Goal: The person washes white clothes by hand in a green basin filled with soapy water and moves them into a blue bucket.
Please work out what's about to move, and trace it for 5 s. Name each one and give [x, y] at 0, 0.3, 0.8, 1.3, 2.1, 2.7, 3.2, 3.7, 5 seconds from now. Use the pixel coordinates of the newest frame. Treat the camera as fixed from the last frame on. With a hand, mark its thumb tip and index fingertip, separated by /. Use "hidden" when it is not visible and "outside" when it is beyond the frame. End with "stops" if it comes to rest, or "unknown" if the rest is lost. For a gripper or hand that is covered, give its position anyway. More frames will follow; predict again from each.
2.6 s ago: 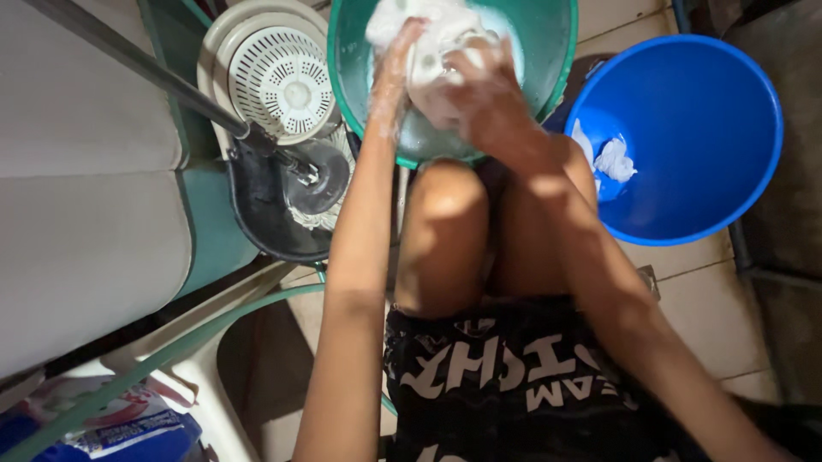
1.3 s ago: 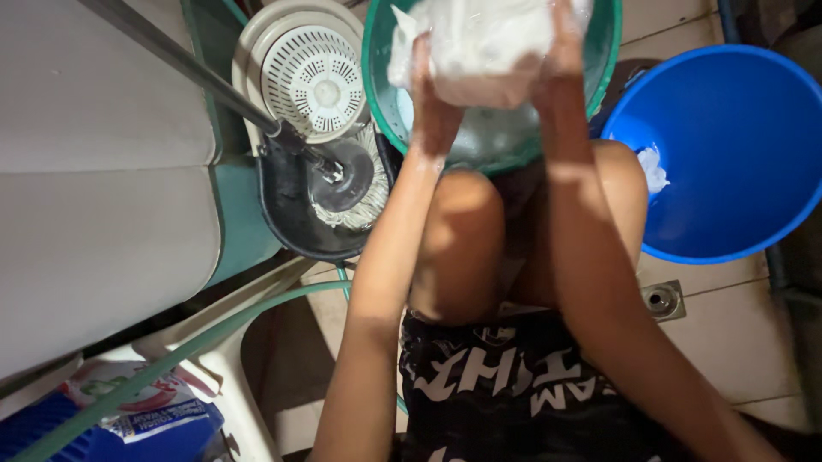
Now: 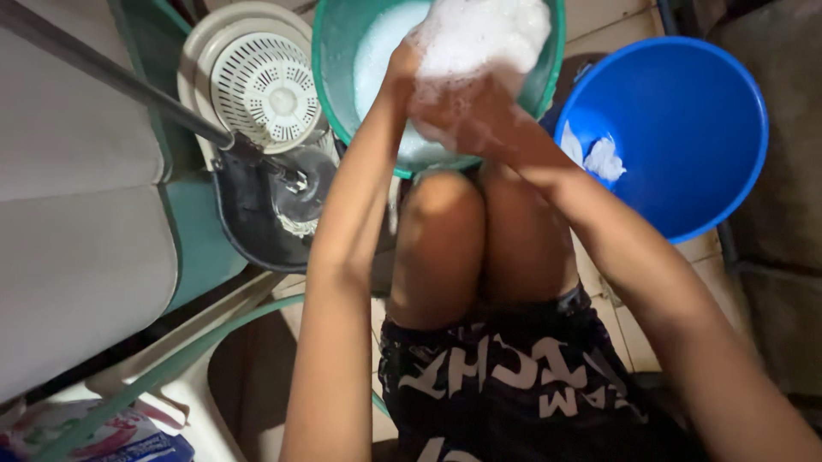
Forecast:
cream-white garment: [482, 45] [474, 60] [464, 58] [645, 91] [604, 152] stops
pinkish-white garment: hidden hidden hidden hidden hidden hidden hidden [445, 93] [422, 63]
left hand: [440, 6]/[463, 15] [430, 46]/[452, 56] [435, 38]/[455, 50] [576, 50]/[568, 66] [479, 69]/[489, 62] [424, 125]/[420, 132] [419, 147]/[414, 150] [413, 72]/[412, 56] [416, 49]/[415, 33]
right hand: [421, 126]/[418, 81] [425, 144]/[416, 99] [446, 131]/[432, 81] [681, 99]/[701, 69] [492, 79]/[488, 68] [458, 97]/[454, 93] [471, 130]/[471, 126] [480, 73]/[485, 71] [423, 67]/[426, 42]

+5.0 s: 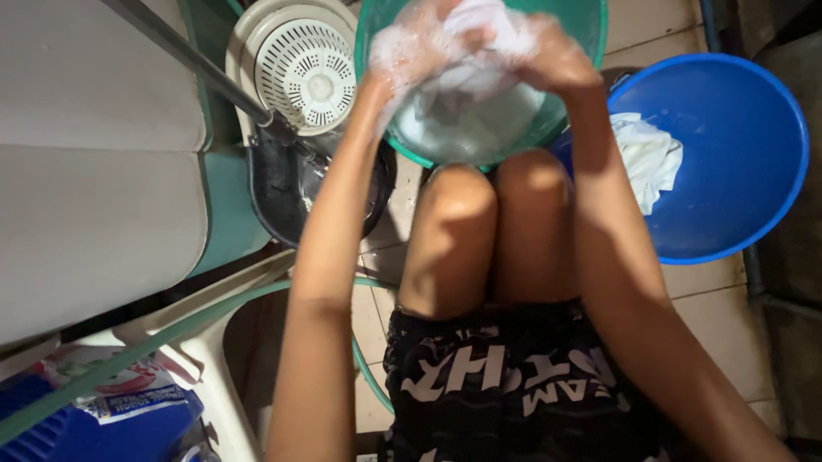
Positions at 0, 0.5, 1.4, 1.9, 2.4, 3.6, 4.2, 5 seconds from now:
pinkish-white garment: [475, 51] [480, 35] [486, 54] [457, 41] [495, 40] [494, 59] [464, 47] [475, 71]
left hand: [471, 37]/[471, 21] [463, 8]/outside [478, 54]/[472, 29] [456, 6]/outside [494, 43]/[498, 31] [501, 52]/[491, 40] [436, 10]/[463, 8] [478, 69]/[464, 35]
right hand: [477, 55]/[482, 31] [522, 35]/[529, 8] [494, 29]/[508, 33] [492, 35]/[504, 28] [505, 20]/[517, 12] [490, 67]/[492, 40] [491, 33]/[503, 10] [488, 56]/[484, 43]

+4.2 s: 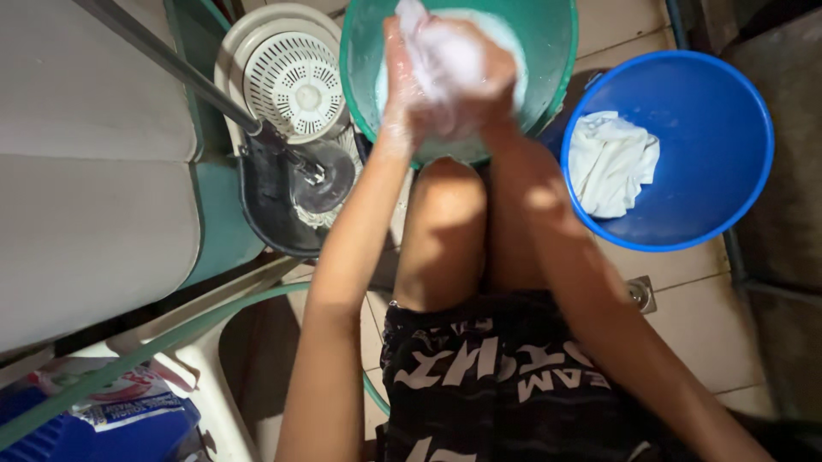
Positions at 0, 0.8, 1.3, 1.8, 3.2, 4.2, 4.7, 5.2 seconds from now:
pinkish-white garment: [443, 58] [455, 80] [432, 52] [466, 69] [451, 48] [444, 36] [435, 36] [451, 59]
left hand: [414, 23]/[440, 21] [458, 77]/[443, 46] [392, 37]/[410, 7] [457, 37]/[462, 29] [434, 28]/[440, 9] [441, 30]/[451, 15] [433, 40]/[426, 15] [434, 43]/[430, 38]
right hand: [468, 44]/[478, 21] [467, 65]/[463, 53] [442, 55]/[454, 40] [448, 22]/[460, 3] [490, 20]/outside [446, 25]/[466, 4] [435, 54]/[443, 34] [468, 31]/[492, 42]

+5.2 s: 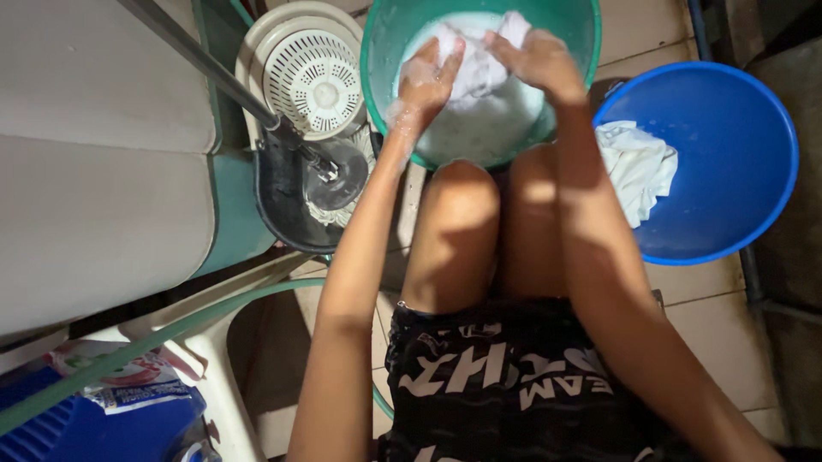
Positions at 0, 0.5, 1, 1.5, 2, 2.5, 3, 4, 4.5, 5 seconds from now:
pinkish-white garment: [475, 62] [474, 60] [501, 55] [511, 78] [508, 75] [472, 63] [462, 78] [477, 61] [478, 72] [490, 56]
left hand: [460, 45]/[456, 40] [487, 58]/[484, 40] [469, 35]/[491, 22] [515, 48]/[530, 22] [473, 91]/[478, 66] [464, 33]/[472, 25] [485, 34]/[493, 49] [470, 47]/[471, 20] [471, 46]/[458, 25] [507, 41]/[509, 24]
right hand: [493, 34]/[517, 47] [481, 77]/[482, 39] [545, 17]/[545, 10] [519, 12]/[523, 18] [525, 28]/[529, 26] [466, 52]/[473, 39] [478, 63]/[481, 35] [464, 48]/[482, 34] [491, 55]/[500, 49] [499, 53]/[521, 31]

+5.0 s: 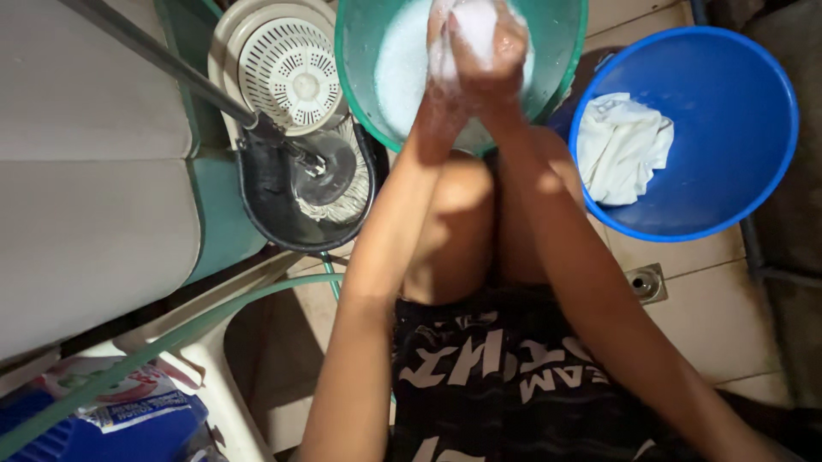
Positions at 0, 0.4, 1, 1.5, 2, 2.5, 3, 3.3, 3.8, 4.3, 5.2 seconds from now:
pinkish-white garment: [467, 38] [470, 50] [475, 45] [469, 38] [409, 28] [474, 46] [426, 34] [447, 37] [460, 13] [469, 59] [459, 46]
left hand: [483, 21]/[484, 2] [450, 33]/outside [435, 51]/[438, 29] [442, 11]/[461, 2] [458, 39]/[462, 16] [449, 76]/[454, 64] outside outside [396, 3]/outside [454, 8]/[460, 11] [448, 48]/[452, 29]
right hand: [476, 35]/[498, 9] [487, 20]/[516, 2] outside outside [445, 48]/outside [502, 1]/outside [484, 57]/[486, 21] [497, 25]/[469, 41] [536, 4]/outside outside unknown

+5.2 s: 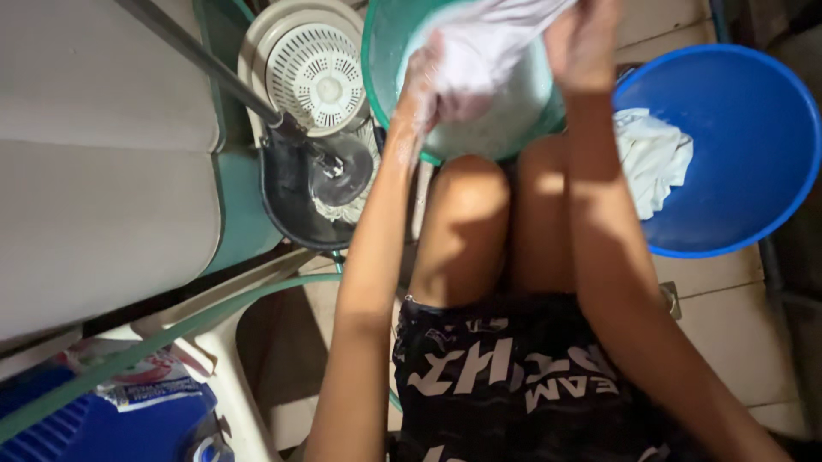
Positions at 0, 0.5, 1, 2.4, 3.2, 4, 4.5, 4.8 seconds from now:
pinkish-white garment: [482, 54] [470, 52] [485, 66] [491, 63] [495, 44] [486, 25] [511, 44] [480, 33]
left hand: [471, 55]/[475, 37] [467, 38]/[464, 14] [460, 53]/[453, 30] [478, 18]/[490, 6] [437, 36]/[453, 25] [483, 45]/[478, 12] [475, 84]/[470, 46] [434, 15]/[449, 14]

